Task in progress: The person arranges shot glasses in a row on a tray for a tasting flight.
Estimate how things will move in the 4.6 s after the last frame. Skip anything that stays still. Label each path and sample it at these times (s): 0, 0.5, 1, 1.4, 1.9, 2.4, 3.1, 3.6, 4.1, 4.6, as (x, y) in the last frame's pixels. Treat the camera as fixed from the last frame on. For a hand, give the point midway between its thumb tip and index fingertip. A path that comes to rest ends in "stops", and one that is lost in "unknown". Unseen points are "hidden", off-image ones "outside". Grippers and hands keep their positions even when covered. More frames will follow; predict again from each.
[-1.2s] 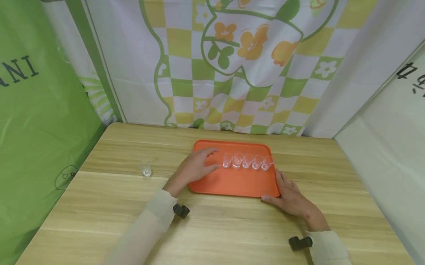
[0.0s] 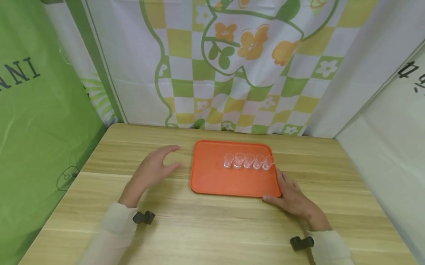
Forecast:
clear shot glass: (147, 169) (147, 169) (147, 169) (147, 169) (147, 169) (146, 169) (146, 170) (149, 170) (157, 167) (168, 166)
left hand: (185, 155) (172, 156) (163, 156) (159, 159) (155, 163) (155, 167) (152, 167) (155, 167) (162, 163) (174, 163)

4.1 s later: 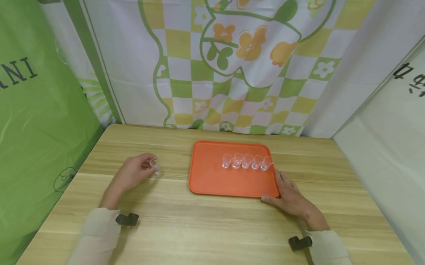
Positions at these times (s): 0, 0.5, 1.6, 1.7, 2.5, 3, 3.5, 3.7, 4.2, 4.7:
clear shot glass: (155, 167) (166, 166) (185, 162) (187, 162) (203, 161) (210, 161) (213, 160) stops
left hand: (161, 163) (173, 163) (191, 158) (193, 158) (209, 160) (215, 159) (218, 157) (219, 157) (220, 159) (221, 160)

